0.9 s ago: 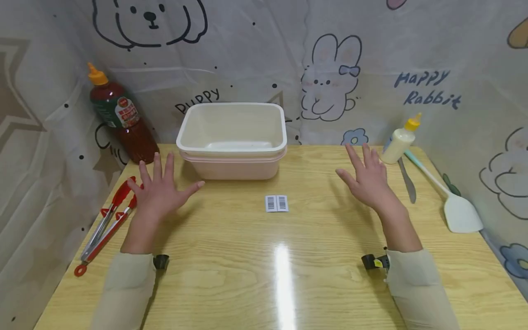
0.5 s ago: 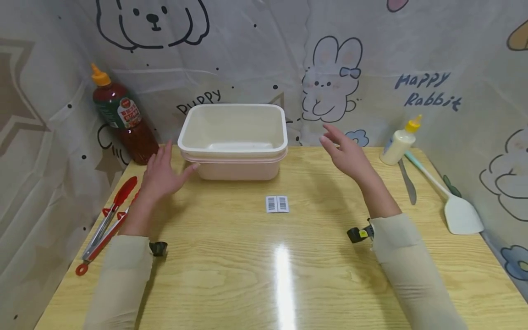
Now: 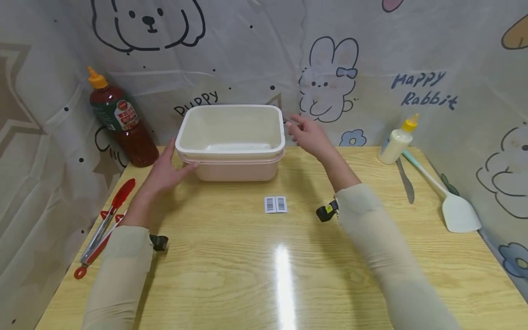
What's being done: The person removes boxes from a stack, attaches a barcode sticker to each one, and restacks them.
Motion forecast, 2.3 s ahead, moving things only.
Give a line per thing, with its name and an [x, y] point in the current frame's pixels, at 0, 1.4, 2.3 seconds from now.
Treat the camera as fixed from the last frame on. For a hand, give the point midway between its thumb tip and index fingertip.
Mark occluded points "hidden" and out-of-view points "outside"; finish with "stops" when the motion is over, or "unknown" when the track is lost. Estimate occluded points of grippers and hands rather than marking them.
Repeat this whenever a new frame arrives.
white plastic box: [231, 134] [230, 133] [233, 103]
right hand: [287, 121] [277, 118] [294, 80]

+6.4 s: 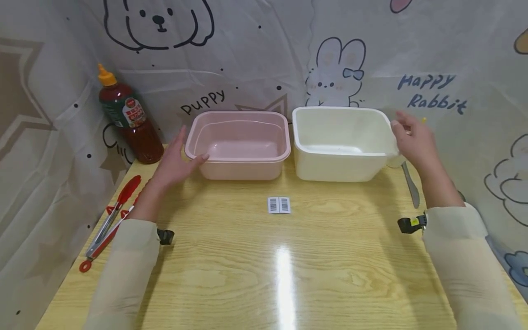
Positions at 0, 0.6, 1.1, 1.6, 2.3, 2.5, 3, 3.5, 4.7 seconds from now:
left hand: [198, 140] [211, 151] [241, 173] [263, 190] [269, 193] [270, 194] [271, 195] [269, 195] [274, 198]
right hand: [393, 115] [371, 128] [328, 162] [297, 185] [283, 193] [280, 199] [281, 203] [279, 208] [283, 198]

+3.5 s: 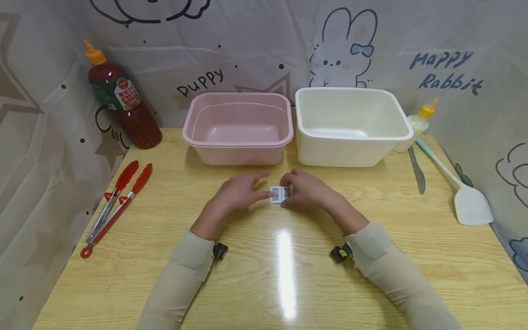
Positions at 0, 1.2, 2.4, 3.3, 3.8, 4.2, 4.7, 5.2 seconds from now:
single barcode sticker: [286, 192] [290, 187] [287, 178] [284, 170] [285, 171] [285, 174] stops
backing sheet with barcode label: [279, 194] [281, 189] [286, 188] [285, 181] stops
right hand: [281, 195] [285, 186] [285, 174] [287, 173] [286, 175] stops

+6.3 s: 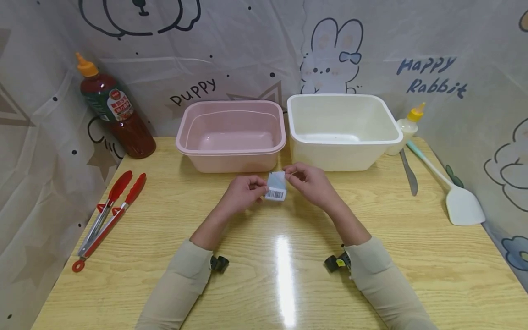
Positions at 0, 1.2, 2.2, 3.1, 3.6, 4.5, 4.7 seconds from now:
single barcode sticker: [285, 173] [285, 176] [288, 175] [279, 178] [275, 173] [268, 175] [264, 174]
backing sheet with barcode label: [276, 188] [279, 191] [278, 205] [275, 215] stops
left hand: [268, 189] [271, 190] [271, 201] [276, 185] [274, 175] [263, 177] [255, 173]
right hand: [284, 175] [282, 180] [290, 172] [281, 177] [279, 174] [276, 173] [272, 174]

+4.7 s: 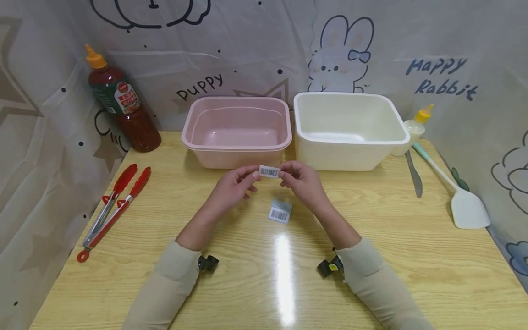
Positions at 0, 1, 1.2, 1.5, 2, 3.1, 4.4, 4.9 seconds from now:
single barcode sticker: [269, 171] [242, 168] [241, 165] [238, 163] [236, 162] [237, 160] [237, 163] [234, 159]
left hand: [260, 170] [234, 166] [232, 166] [231, 164] [230, 163] [229, 160] [229, 166] [227, 161]
right hand: [277, 172] [251, 168] [250, 167] [246, 168] [245, 166] [248, 164] [247, 164] [239, 165]

